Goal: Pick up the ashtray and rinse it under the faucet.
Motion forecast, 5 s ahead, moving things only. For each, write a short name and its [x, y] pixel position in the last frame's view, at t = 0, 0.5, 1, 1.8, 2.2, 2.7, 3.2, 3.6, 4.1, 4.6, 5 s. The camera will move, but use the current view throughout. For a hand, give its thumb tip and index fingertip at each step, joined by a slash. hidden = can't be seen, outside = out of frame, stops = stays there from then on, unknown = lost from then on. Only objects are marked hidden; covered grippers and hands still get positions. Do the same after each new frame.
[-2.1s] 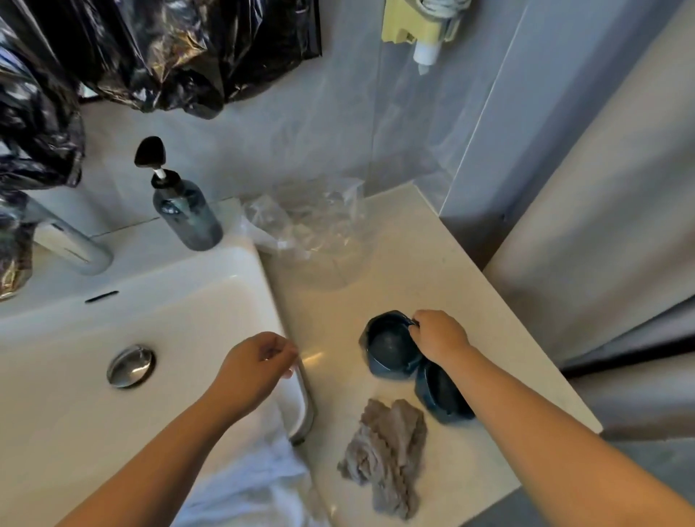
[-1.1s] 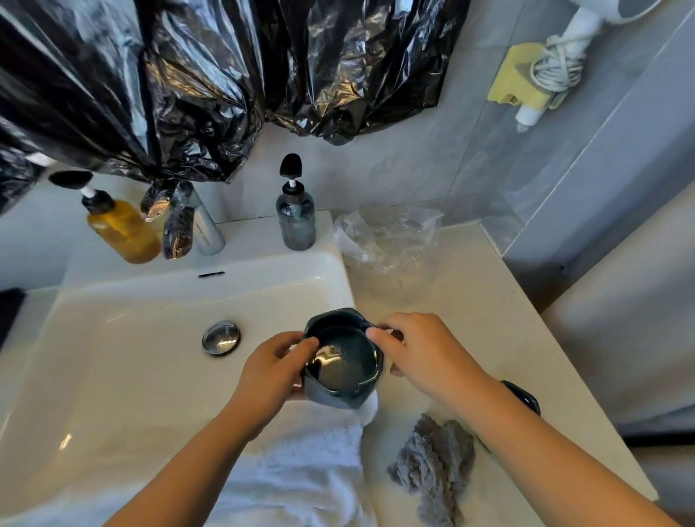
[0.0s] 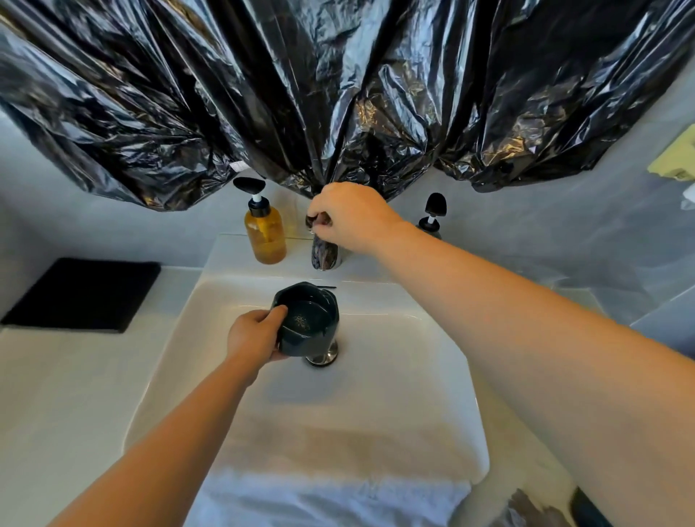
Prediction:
dark teal faceted ashtray: [306, 319] [305, 313] [321, 319] [332, 329] [321, 310] [335, 309] [364, 276] [339, 298] [320, 301] [328, 287] [325, 302]
chrome faucet lever: [319, 219] [322, 200] stops
left hand: [283, 306]/[289, 317] [282, 302]/[286, 311] [297, 307]/[303, 313] [308, 318]/[316, 324] [300, 303]/[306, 312] [302, 299]/[305, 298] [304, 298]/[299, 291] [302, 293]/[308, 295] [298, 290]/[303, 287] [316, 300]/[308, 295] [311, 300]/[305, 295]
right hand: [321, 223]/[330, 229] [321, 198]/[328, 206] [319, 201]/[321, 203] [361, 292]/[364, 284] [344, 293]/[330, 306] [345, 298]/[344, 303] [359, 295]/[378, 257] [355, 291]/[353, 298] [335, 305]/[328, 310] [345, 301]/[337, 298] [338, 300]/[334, 297]

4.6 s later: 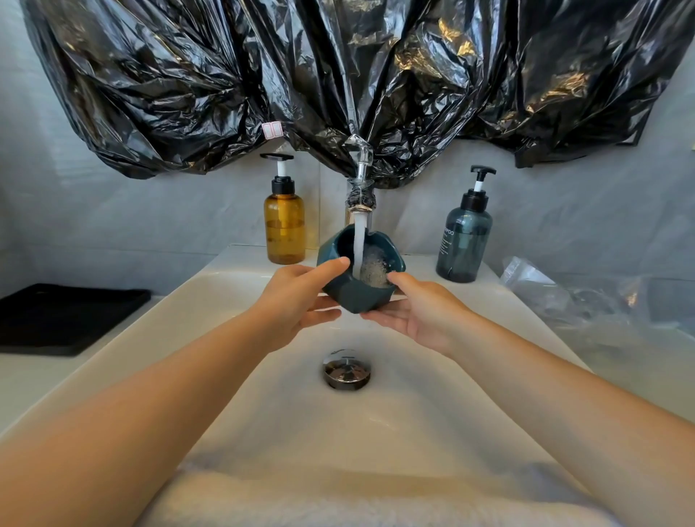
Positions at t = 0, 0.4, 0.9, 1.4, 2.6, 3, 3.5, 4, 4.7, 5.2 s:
dark teal faceted ashtray: [361, 268] [355, 290] [353, 275] [350, 291] [331, 273] [336, 288] [363, 289] [367, 315] [360, 295] [350, 289]
left hand: [348, 265]/[334, 276] [342, 266]/[331, 275] [340, 260]/[331, 268] [347, 256]/[335, 268] [342, 261]/[327, 249] [333, 251]/[321, 268] [311, 236]/[309, 258] [305, 240]/[308, 265] [336, 269]/[333, 286] [358, 289]/[350, 246]
right hand: [384, 278]/[371, 286] [377, 271]/[368, 283] [379, 276]/[363, 292] [378, 284]/[361, 292] [386, 274]/[383, 282] [376, 267]/[374, 269] [392, 266]/[378, 283] [391, 285]/[381, 304] [387, 273]/[374, 290] [397, 257]/[387, 284]

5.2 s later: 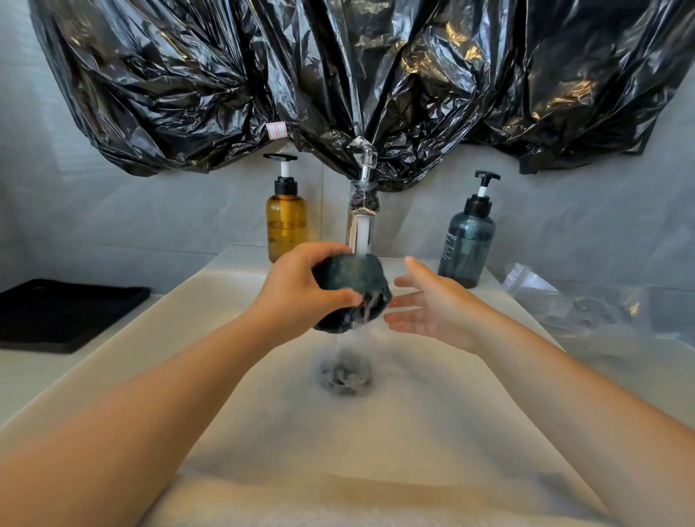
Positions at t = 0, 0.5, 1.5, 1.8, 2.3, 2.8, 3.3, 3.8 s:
dark teal faceted ashtray: [352, 291] [362, 307] [360, 298] [372, 292] [371, 312] [359, 288] [357, 305] [354, 288]
left hand: [361, 292]/[354, 249] [377, 298]/[363, 255] [348, 261]/[344, 274] [346, 261]/[353, 248] [375, 310]/[373, 310] [351, 270]/[361, 283] [348, 273]/[360, 286] [343, 271]/[358, 274]
right hand: [400, 261]/[389, 288] [376, 269]/[361, 293] [391, 264]/[368, 283] [400, 277]/[380, 297] [394, 287]/[388, 304] [388, 264]/[366, 305] [375, 264]/[360, 276] [371, 264]/[357, 275]

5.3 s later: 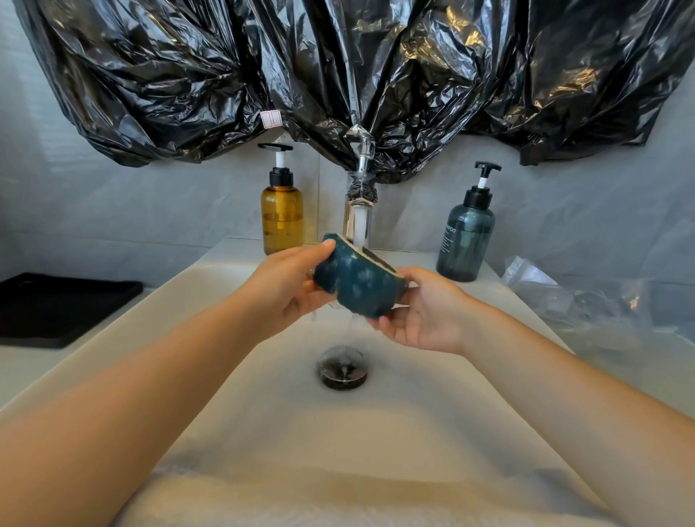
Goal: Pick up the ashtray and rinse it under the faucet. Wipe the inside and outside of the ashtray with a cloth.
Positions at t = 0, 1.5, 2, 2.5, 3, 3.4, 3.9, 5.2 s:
dark teal faceted ashtray: [361, 277] [356, 281] [329, 281] [345, 313] [330, 307] [322, 289] [355, 271] outside
chrome faucet lever: [363, 140] [363, 140] [363, 140] [363, 140] [361, 146] [361, 168] stops
left hand: [335, 247]/[338, 253] [338, 264]/[339, 271] [305, 249]/[303, 262] [332, 268]/[330, 283] [331, 263]/[313, 272] [330, 266]/[312, 244] [367, 283]/[351, 229] outside
right hand: [388, 277]/[369, 293] [379, 268]/[371, 271] [383, 265]/[370, 283] [413, 220]/[402, 221] [354, 153]/[353, 132] [380, 203]/[385, 166] [459, 262]/[464, 216] outside

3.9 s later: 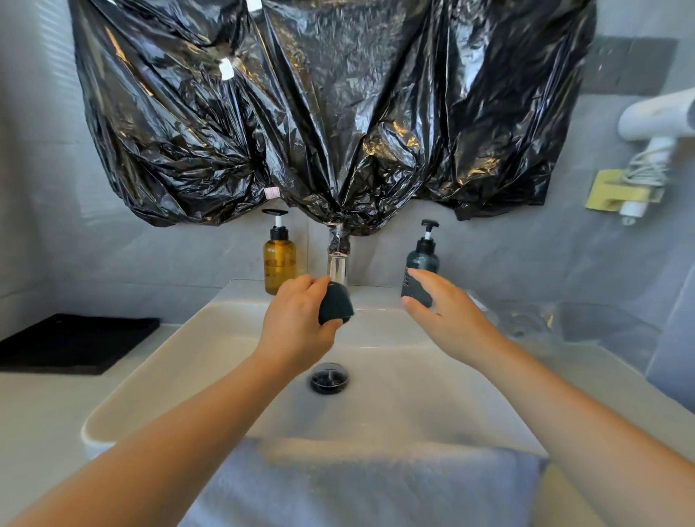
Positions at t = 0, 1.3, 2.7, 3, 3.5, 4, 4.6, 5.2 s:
dark teal faceted ashtray: [335, 303] outside [344, 338] [346, 335] [351, 330] [349, 338] stops
gray-brown cloth: hidden outside [412, 386] [417, 368] [416, 366] [397, 392] [390, 386] [387, 389]
left hand: [343, 311]/[331, 274] [380, 518]/[370, 510] [331, 303]/[321, 311] [333, 301]/[325, 312] [338, 298]/[333, 309] [342, 304]/[335, 312] [346, 304]/[343, 314] [345, 304]/[342, 314]
right hand: [401, 295]/[407, 264] outside [424, 399]/[420, 381] [431, 336]/[441, 352] [414, 295]/[413, 292] [413, 326]/[415, 341] [378, 333]/[377, 311] [380, 336]/[378, 313]

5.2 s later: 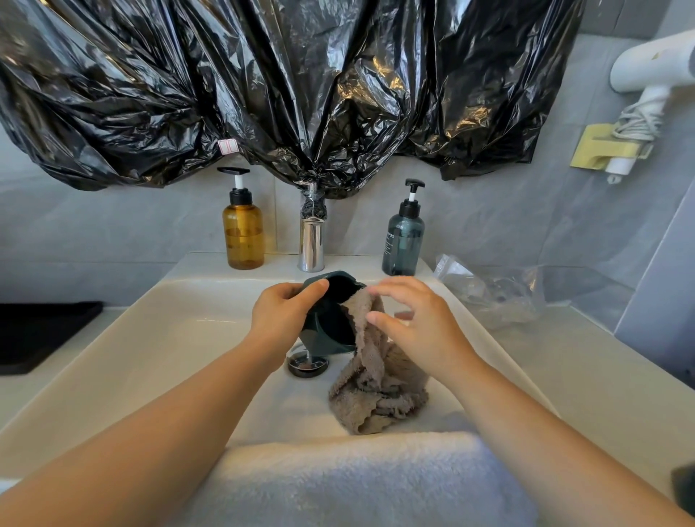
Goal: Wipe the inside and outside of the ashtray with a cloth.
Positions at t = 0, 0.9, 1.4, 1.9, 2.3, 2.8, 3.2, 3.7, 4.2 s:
dark teal faceted ashtray: [330, 314] [339, 311] [336, 307] [337, 297] [336, 305] [332, 297] [335, 304] [334, 310] [339, 309]
gray-brown cloth: [376, 369] [371, 390] [376, 389] [370, 384] [371, 388] [366, 381] [372, 389] stops
left hand: [324, 278]/[321, 289] [329, 279]/[324, 287] [326, 273]/[322, 276] [329, 277]/[318, 269] [328, 279]/[324, 273] [323, 275]/[320, 271] [324, 277]/[324, 277] [330, 279]/[325, 284] [326, 283]/[329, 286]
right hand: [366, 312]/[362, 286] [342, 367]/[343, 352] [345, 358]/[355, 350] [332, 337]/[352, 343] [337, 359]/[358, 355] [338, 331]/[326, 300] [345, 348]/[360, 350] [344, 351]/[367, 355] [345, 348]/[368, 351]

